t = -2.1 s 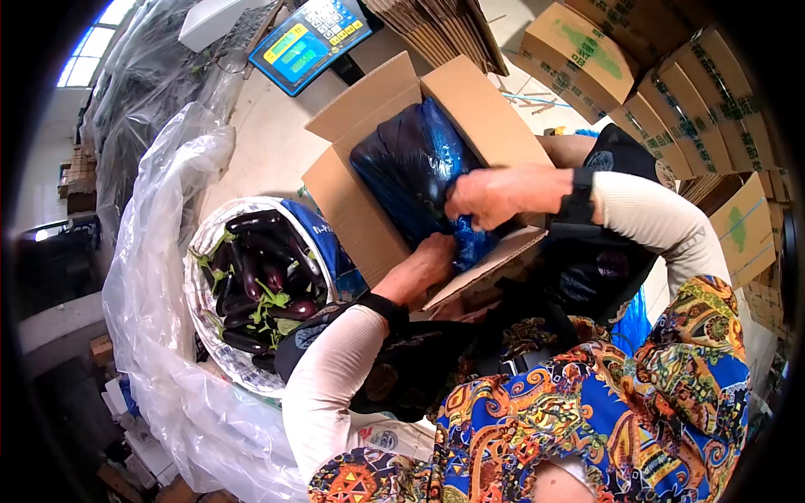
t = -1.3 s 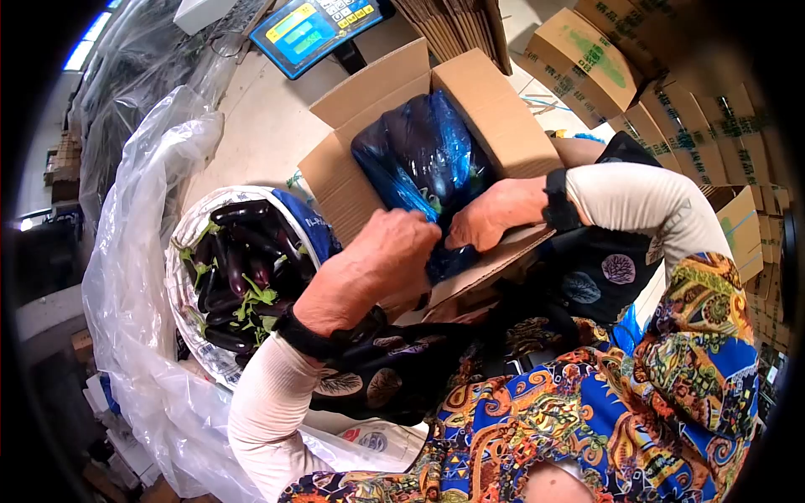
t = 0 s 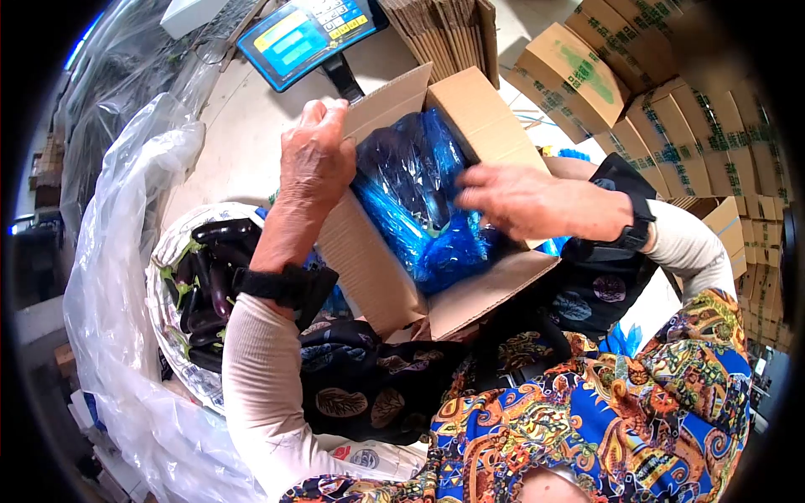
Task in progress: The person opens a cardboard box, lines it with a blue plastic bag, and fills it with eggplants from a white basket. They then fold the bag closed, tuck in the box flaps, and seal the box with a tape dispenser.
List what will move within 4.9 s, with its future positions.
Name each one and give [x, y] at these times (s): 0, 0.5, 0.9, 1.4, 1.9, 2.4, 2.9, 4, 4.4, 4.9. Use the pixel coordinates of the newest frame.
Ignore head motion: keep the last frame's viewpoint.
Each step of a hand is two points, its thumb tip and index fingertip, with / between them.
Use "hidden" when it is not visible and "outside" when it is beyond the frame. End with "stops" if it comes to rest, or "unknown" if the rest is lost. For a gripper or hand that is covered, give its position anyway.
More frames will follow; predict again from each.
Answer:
cardboard box: [421, 201] [426, 200] [427, 201] [410, 202] [420, 204] [413, 194] [408, 172] [424, 189] [422, 184] [418, 180]
yellow tape dispenser: hidden hidden hidden hidden hidden hidden hidden hidden [569, 179] [545, 185]
left hand: [341, 136]/[344, 103] [426, 234]/[387, 160] [429, 248]/[399, 163] [422, 238]/[389, 159] [371, 199]/[354, 167] [406, 188]/[362, 150] [393, 142]/[357, 110] [391, 97]/[372, 89] [382, 95]/[371, 90] [385, 93]/[375, 89]
right hand: [492, 222]/[474, 205] [493, 245]/[498, 224] [495, 165]/[507, 107] [447, 214]/[440, 171] [443, 204]/[438, 162] [440, 202]/[446, 145] [425, 167]/[427, 115] [434, 128]/[412, 74] [573, 174]/[575, 160] [556, 194]/[565, 186]

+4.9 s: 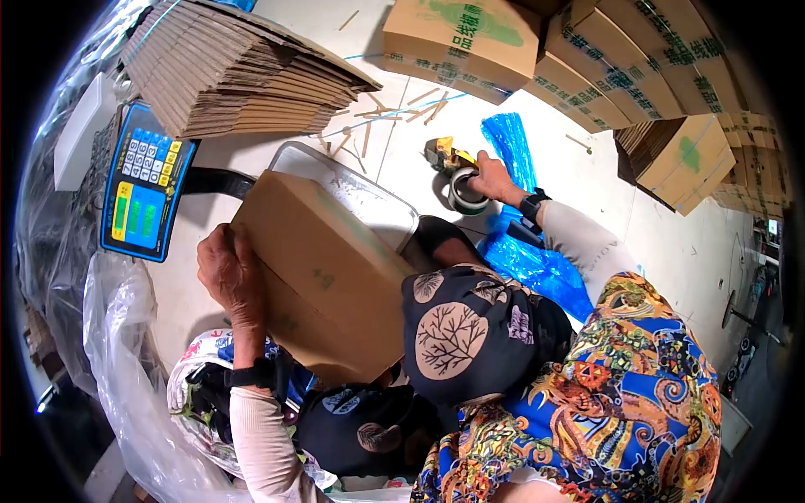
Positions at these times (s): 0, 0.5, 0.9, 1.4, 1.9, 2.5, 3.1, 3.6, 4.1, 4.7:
cardboard box: [317, 277] [323, 272] [334, 268] [334, 270] [334, 270] [334, 270] [334, 270] [334, 270] [317, 281] [328, 287]
yellow tape dispenser: [458, 172] [369, 166] [254, 268] [267, 312] [262, 328] [278, 307] [287, 313] stops
left hand: [239, 231]/[231, 226] [241, 233]/[231, 228] [249, 227]/[235, 231] [196, 290]/[196, 270] [237, 349]/[255, 335] [240, 346]/[251, 345] [272, 305]/[276, 306] [293, 285]/[288, 280] [257, 242]/[220, 229] [254, 232]/[252, 219]
right hand: [473, 179]/[480, 164] [397, 161]/[360, 140] [298, 320]/[254, 241] [302, 331]/[264, 298] [296, 335]/[257, 313] [318, 309]/[275, 289] [319, 307]/[283, 294] [319, 301]/[285, 292] [326, 298]/[288, 284] [317, 290]/[286, 282]

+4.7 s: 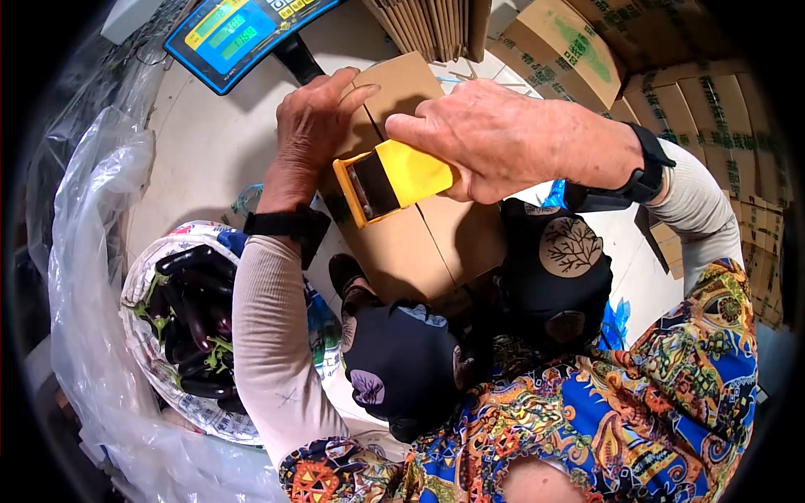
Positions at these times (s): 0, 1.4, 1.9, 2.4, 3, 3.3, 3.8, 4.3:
cardboard box: [409, 195] [399, 195] [397, 195] [408, 190] [361, 194] stops
yellow tape dispenser: [392, 180] [510, 152] [514, 168] [449, 169] [371, 185] [482, 163] [487, 167] [488, 170]
left hand: [355, 103]/[365, 87] [316, 98]/[311, 83] [337, 205]/[356, 194] [296, 183]/[322, 177] [287, 184]/[292, 177] [282, 183]/[289, 178] [280, 187]/[294, 184] [277, 190]/[296, 187]
right hand: [454, 160]/[427, 133] [527, 174]/[519, 141] [528, 187]/[524, 151] [503, 175]/[487, 142] [427, 186]/[402, 145] [510, 183]/[510, 143] [515, 185]/[515, 147] [515, 192]/[515, 153]

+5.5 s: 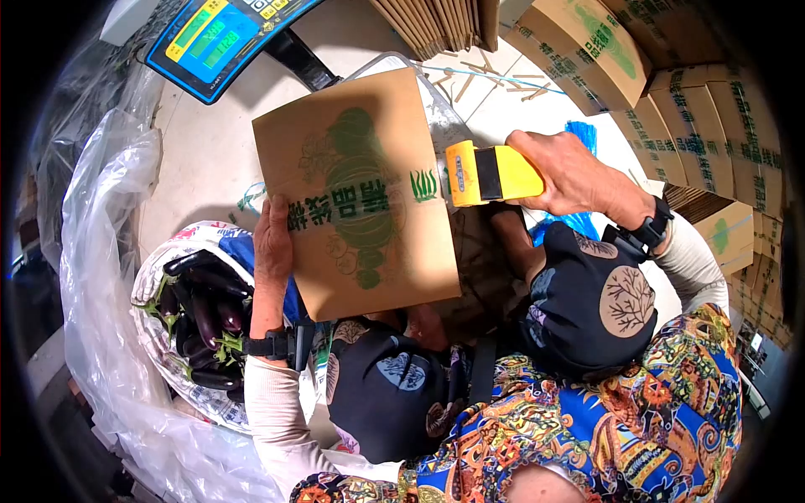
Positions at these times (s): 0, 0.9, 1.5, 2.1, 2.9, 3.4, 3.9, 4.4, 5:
cardboard box: [357, 199] [376, 199] [358, 193] [328, 191] [319, 199] [322, 195] [432, 167] [434, 189] [399, 163]
yellow tape dispenser: [492, 174] [483, 166] [342, 185] [408, 170] [483, 163] [448, 147] [556, 62] [480, 86] [560, 94]
left hand: [276, 195]/[294, 188] [287, 196]/[318, 186] [265, 193]/[299, 180] [253, 176]/[255, 165] [244, 183]/[260, 194] [249, 178]/[266, 177] [478, 166]/[452, 100] [341, 233]/[356, 234] [285, 188]/[288, 186]
right hand: [515, 196]/[518, 156] [492, 182]/[496, 152] [408, 182]/[376, 137] [460, 180]/[440, 128] [517, 175]/[508, 151] [468, 162]/[471, 146] [557, 31]/[535, 43] [464, 60]/[452, 77] [578, 75]/[542, 83]

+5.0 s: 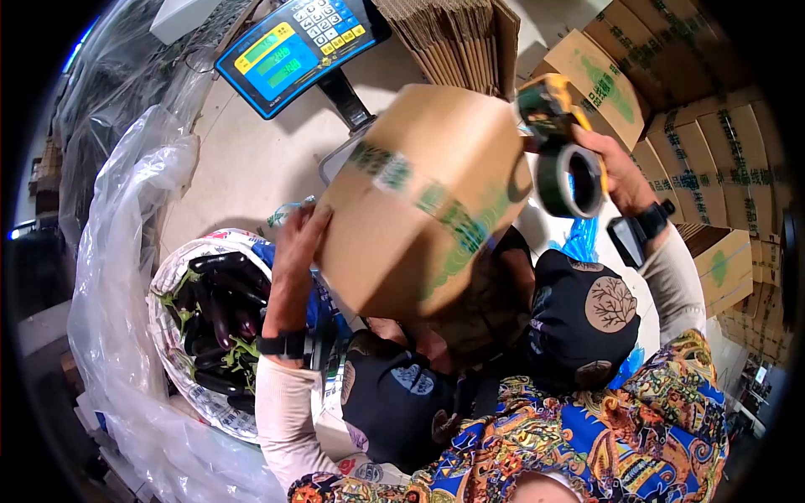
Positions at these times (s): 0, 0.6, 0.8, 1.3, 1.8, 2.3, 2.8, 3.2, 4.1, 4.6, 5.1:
cardboard box: [421, 201] [435, 207] [439, 205] [457, 202] [457, 202] [457, 202] [457, 202] [457, 202] [457, 202] [457, 198] [455, 213]
yellow tape dispenser: [562, 145] [552, 189] [550, 178] [448, 162] [418, 189] [444, 189] [445, 192] [451, 192] [461, 195] [463, 189] [436, 200]
left hand: [324, 207]/[324, 207] [343, 176]/[330, 167] [354, 175]/[325, 158] [349, 180]/[396, 177] [353, 205]/[369, 210] [296, 241]/[304, 243] [317, 239]/[326, 242] [345, 229]/[348, 231] [348, 203]/[341, 196] [355, 195]/[356, 185] [368, 180]/[326, 160]
right hand: [577, 127]/[548, 135] [555, 190]/[533, 162] [550, 203]/[541, 161] [458, 225]/[454, 145] [429, 244]/[427, 172] [467, 230]/[453, 171] [466, 226]/[449, 180] [466, 228]/[435, 179] [461, 227]/[443, 186] [460, 227]/[437, 179] [461, 224]/[451, 180]

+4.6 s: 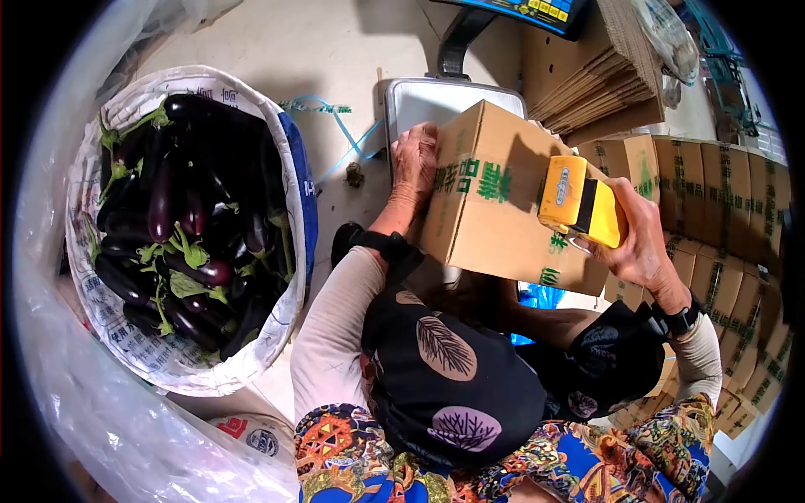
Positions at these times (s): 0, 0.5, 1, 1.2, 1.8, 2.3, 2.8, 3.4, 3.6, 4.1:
cardboard box: [506, 199] [527, 215] [514, 204] [516, 203] [518, 216] [523, 226] [528, 230] [515, 228] [505, 228] [445, 227]
yellow tape dispenser: [582, 204] [561, 198] [624, 253] [618, 251] [588, 261] [562, 276] [553, 256] [582, 248] [579, 257] [579, 257]
left hand: [435, 133]/[434, 124] [514, 132]/[486, 78] [482, 124]/[450, 82] [482, 119]/[450, 79] [474, 108]/[445, 70] [479, 103]/[440, 79] [489, 108]/[446, 82] [441, 91]/[442, 120] [434, 124]/[447, 154] [460, 153]/[474, 181]
right hand: [585, 238]/[597, 185] [592, 236]/[612, 196] [634, 279]/[649, 253] [631, 279]/[645, 254] [602, 285]/[618, 261] [573, 292]/[585, 276] [570, 261]/[576, 258] [583, 256]/[587, 242] [600, 211]/[568, 195] [539, 202]/[505, 196]

